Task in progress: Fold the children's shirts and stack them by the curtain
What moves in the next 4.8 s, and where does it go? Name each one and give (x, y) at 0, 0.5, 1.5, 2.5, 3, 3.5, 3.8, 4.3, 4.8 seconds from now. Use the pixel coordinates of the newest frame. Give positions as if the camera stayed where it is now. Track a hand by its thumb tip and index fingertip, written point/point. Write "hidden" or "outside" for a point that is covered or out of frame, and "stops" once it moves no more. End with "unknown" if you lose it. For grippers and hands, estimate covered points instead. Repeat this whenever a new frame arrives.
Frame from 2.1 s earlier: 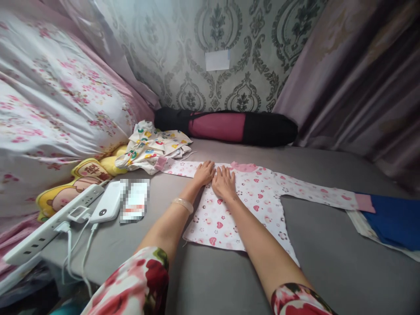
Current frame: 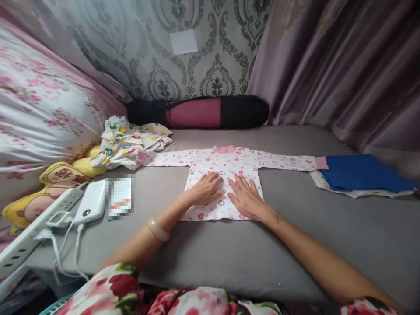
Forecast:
white and pink patterned children's shirt: (224, 182) (224, 182) (224, 182) (227, 181) (226, 183) (226, 183) (226, 183) (228, 181) (232, 176)
left hand: (222, 191)/(223, 178) (219, 198)/(218, 179) (225, 155)/(221, 149) (230, 158)/(228, 152) (230, 159)/(230, 152) (231, 159)/(234, 155) (239, 162)/(248, 157) (259, 163)/(253, 153) (260, 166)/(252, 151)
right hand: (230, 193)/(230, 179) (240, 190)/(241, 177) (231, 155)/(233, 148) (258, 154)/(254, 154) (296, 162)/(301, 158) (300, 162)/(307, 158) (299, 159)/(307, 158) (314, 154)/(314, 148) (315, 143)/(316, 136)

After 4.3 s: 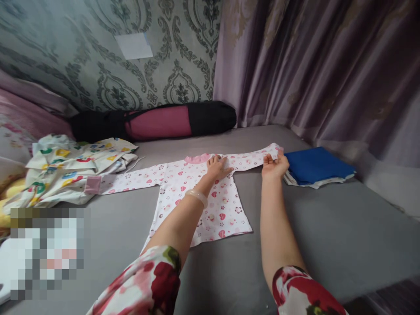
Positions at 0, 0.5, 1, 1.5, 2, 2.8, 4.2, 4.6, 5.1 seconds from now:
left hand: (233, 168)/(227, 159) (235, 171)/(226, 156) (233, 169)/(225, 155) (185, 163)/(187, 161) (182, 162)/(186, 164) (174, 167)/(177, 162) (171, 170)/(176, 165) (173, 169)/(175, 165) (191, 169)/(187, 164)
right hand: (279, 154)/(278, 148) (278, 145)/(278, 137) (260, 143)/(259, 137) (221, 153)/(221, 146) (194, 183)/(192, 174) (200, 168)/(194, 166) (209, 163)/(217, 155) (211, 163)/(220, 155) unknown

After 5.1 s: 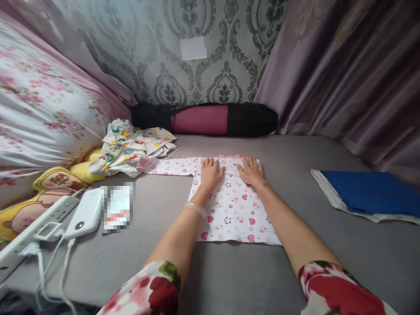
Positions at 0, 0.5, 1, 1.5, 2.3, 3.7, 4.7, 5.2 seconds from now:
left hand: (224, 168)/(220, 162) (221, 166)/(218, 163) (216, 166)/(217, 163) (199, 166)/(202, 162) (178, 166)/(174, 163) (153, 159)/(154, 159) (194, 152)/(198, 153) (225, 154)/(229, 160)

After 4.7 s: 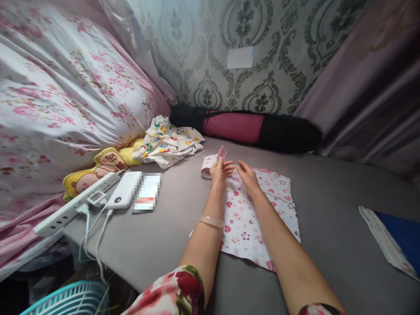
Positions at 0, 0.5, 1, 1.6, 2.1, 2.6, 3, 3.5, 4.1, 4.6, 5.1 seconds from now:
left hand: (222, 157)/(225, 159) (254, 166)/(257, 173) (265, 181)/(265, 173) (238, 171)/(229, 167) (233, 170)/(223, 166) (239, 168)/(238, 162) (246, 178)/(250, 175) (246, 175)/(241, 169) (240, 172)/(233, 165) (240, 172)/(232, 165) (250, 179)/(250, 172)
right hand: (237, 167)/(236, 162) (265, 173)/(257, 172) (266, 172)/(268, 173) (279, 180)/(281, 177) (280, 186)/(285, 180) (279, 181)/(280, 172) (250, 182)/(248, 173) (252, 182)/(256, 174) (270, 184)/(274, 177) (275, 183)/(280, 178) (254, 181)/(253, 173)

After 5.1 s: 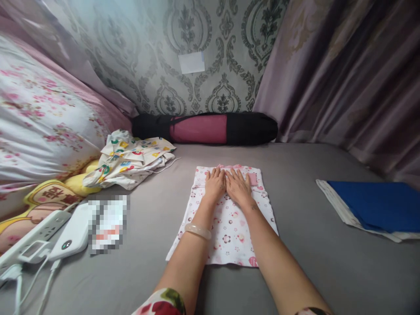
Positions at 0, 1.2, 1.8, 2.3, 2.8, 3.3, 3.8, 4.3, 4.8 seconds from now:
left hand: (224, 178)/(224, 170) (215, 174)/(211, 168) (216, 174)/(211, 168) (224, 176)/(219, 169) (223, 195)/(220, 181) (222, 239)/(226, 221) (225, 272)/(231, 248) (223, 254)/(225, 253) (227, 254)/(225, 239)
right hand: (228, 179)/(226, 171) (243, 176)/(246, 168) (243, 176)/(247, 168) (232, 178)/(233, 171) (231, 201)/(231, 186) (231, 241)/(228, 210) (237, 263)/(225, 235) (236, 273)/(233, 254) (234, 234)/(243, 245)

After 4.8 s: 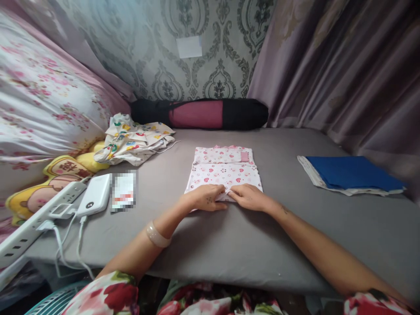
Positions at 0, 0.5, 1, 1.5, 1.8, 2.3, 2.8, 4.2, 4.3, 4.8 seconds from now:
white and pink patterned children's shirt: (224, 177) (224, 175) (225, 172) (225, 166) (224, 163) stops
left hand: (224, 206)/(222, 198) (192, 193)/(192, 195) (189, 176)/(186, 177) (191, 157)/(189, 160) (191, 151)/(191, 152) (194, 145)/(192, 147) (195, 145)/(193, 147) (219, 158)/(219, 153) (219, 158)/(220, 152) (217, 158)/(214, 152)
right hand: (229, 193)/(236, 201) (255, 203)/(256, 201) (259, 185)/(267, 188) (257, 163)/(256, 168) (255, 157)/(254, 160) (252, 149)/(253, 152) (251, 149)/(251, 151) (222, 159)/(220, 152) (222, 159)/(220, 152) (226, 157)/(225, 151)

